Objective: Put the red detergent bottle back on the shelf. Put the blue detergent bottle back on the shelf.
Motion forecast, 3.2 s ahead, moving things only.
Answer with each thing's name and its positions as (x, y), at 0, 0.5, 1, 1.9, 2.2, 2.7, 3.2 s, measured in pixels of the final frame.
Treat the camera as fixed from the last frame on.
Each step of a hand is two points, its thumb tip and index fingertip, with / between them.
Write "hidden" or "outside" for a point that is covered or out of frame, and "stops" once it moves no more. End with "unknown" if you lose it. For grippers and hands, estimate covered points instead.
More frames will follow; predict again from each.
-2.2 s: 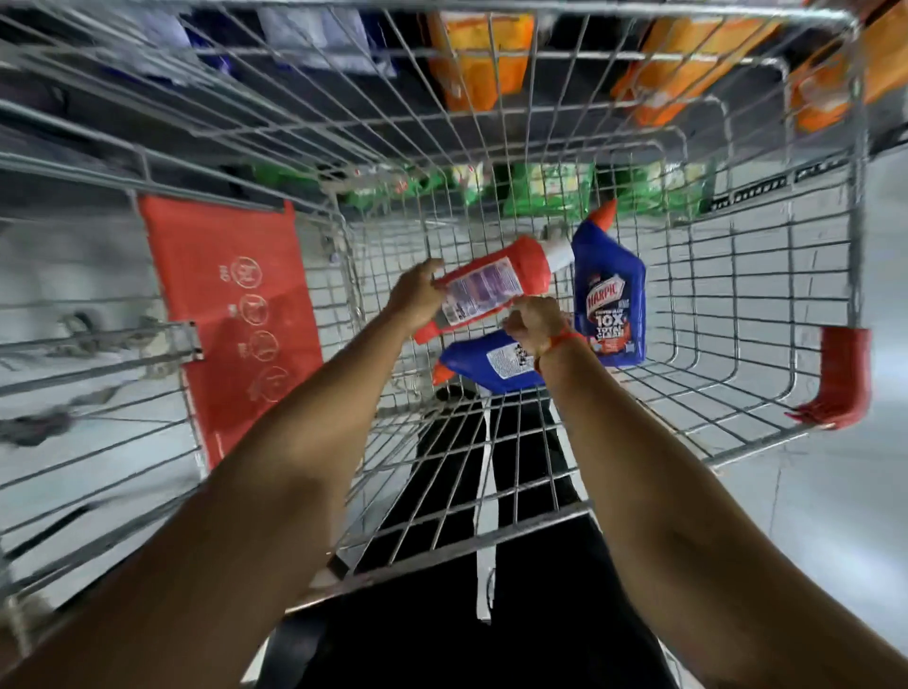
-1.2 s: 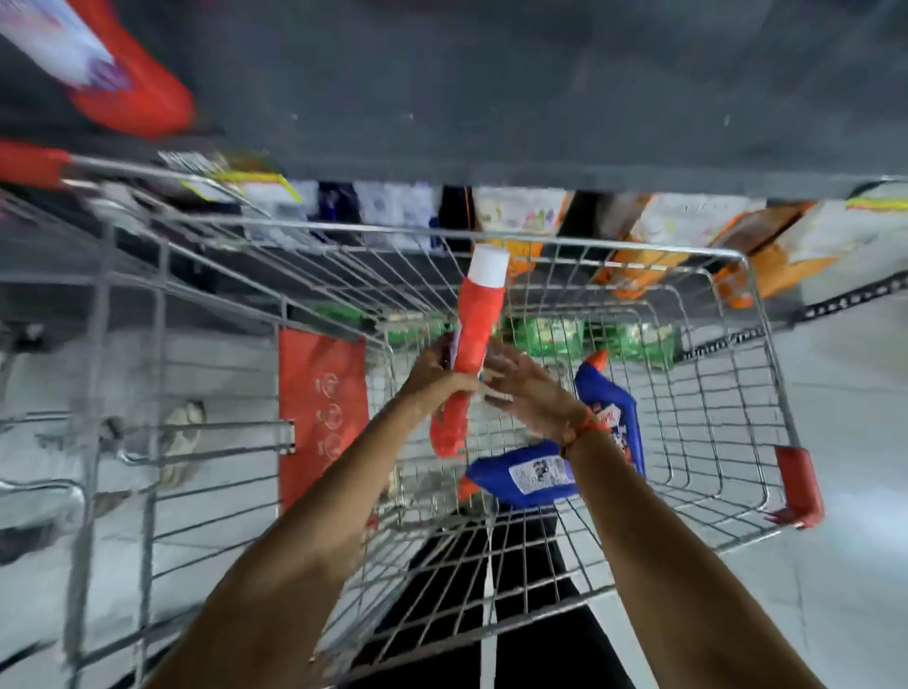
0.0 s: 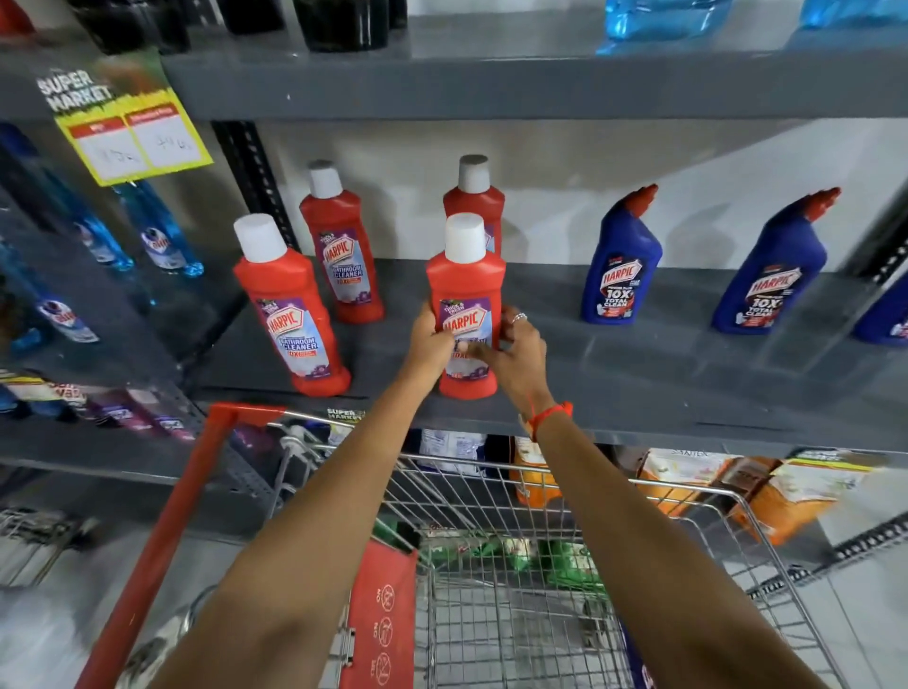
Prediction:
blue Harpic bottle with orange cap: (631, 661) (631, 661) (658, 672) (652, 654) (656, 552) (656, 327) (626, 338)
left hand: (456, 333)/(454, 300) (439, 355)/(424, 317) (566, 587)/(553, 586) (639, 633)/(648, 645) (637, 550)/(630, 536) (623, 335)/(621, 322) (604, 348)/(594, 337)
right hand: (458, 347)/(479, 318) (478, 344)/(505, 305) (641, 608)/(642, 606) (675, 676)/(669, 662) (674, 595)/(680, 554) (660, 381)/(685, 333) (638, 385)/(650, 347)

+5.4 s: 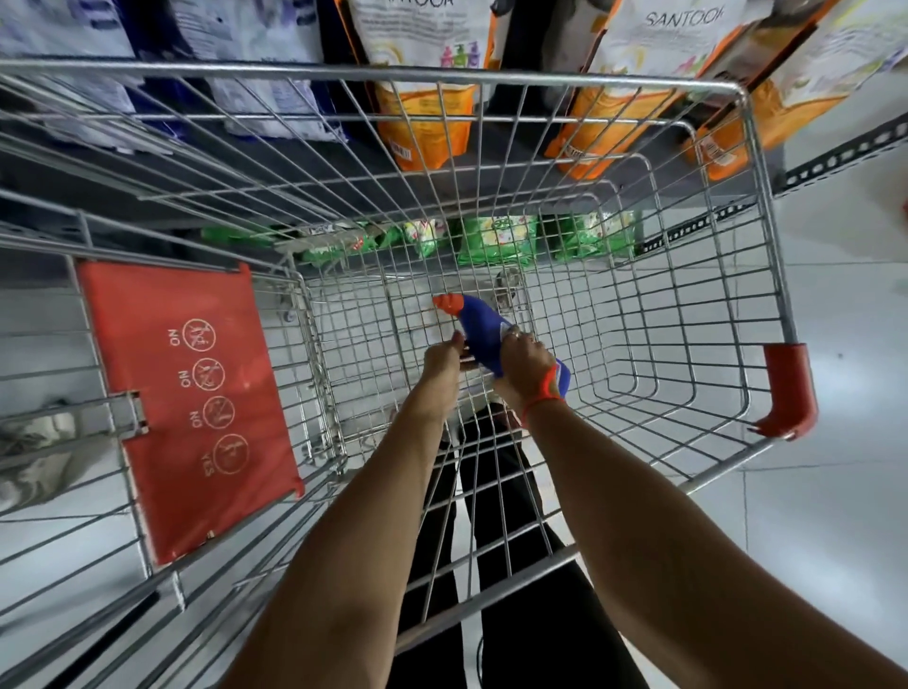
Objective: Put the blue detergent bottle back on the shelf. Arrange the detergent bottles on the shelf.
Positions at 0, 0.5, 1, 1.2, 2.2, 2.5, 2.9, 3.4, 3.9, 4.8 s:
blue Harpic bottle with orange cap: (499, 345) (503, 327) (715, 112) outside outside outside stops
left hand: (458, 339)/(477, 352) (488, 298)/(493, 328) (655, 139)/(672, 109) outside unknown

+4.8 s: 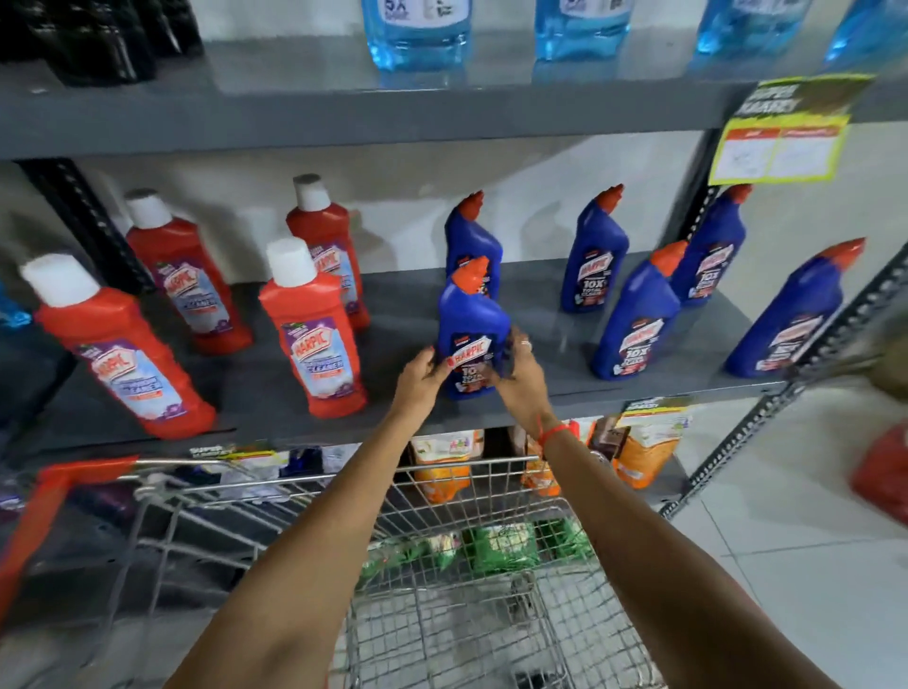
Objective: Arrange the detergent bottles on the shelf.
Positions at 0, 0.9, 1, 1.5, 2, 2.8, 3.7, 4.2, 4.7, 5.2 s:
blue Harpic bottle with orange cap: (471, 334) (510, 336) stops
left hand: (450, 363)/(445, 357) (485, 365)/(485, 360) (485, 364)/(486, 361) (487, 363)/(486, 360) (492, 361)/(486, 356) (625, 324)/(618, 317) (623, 365)/(610, 348) (327, 418)/(350, 422) (294, 354)/(303, 354) (294, 356)/(297, 349)
right hand: (482, 369)/(500, 329) (521, 377)/(540, 341) (522, 376)/(541, 340) (520, 377)/(540, 341) (553, 393)/(571, 367) (648, 349)/(657, 324) (672, 403)/(680, 371) (456, 436)/(440, 421) (317, 376)/(340, 351) (315, 380)/(339, 350)

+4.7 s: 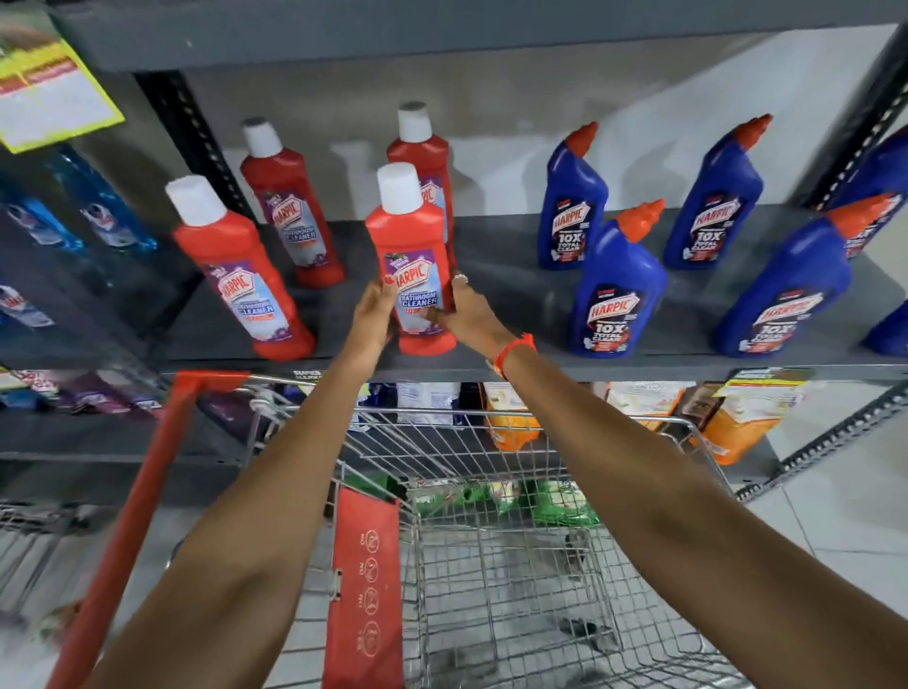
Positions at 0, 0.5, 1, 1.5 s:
left hand: (395, 288)/(404, 287) (395, 289)/(398, 282) (394, 291)/(401, 292) (405, 227)/(345, 174)
right hand: (416, 310)/(436, 288) (414, 314)/(436, 288) (415, 317)/(440, 289) (527, 264)/(552, 206)

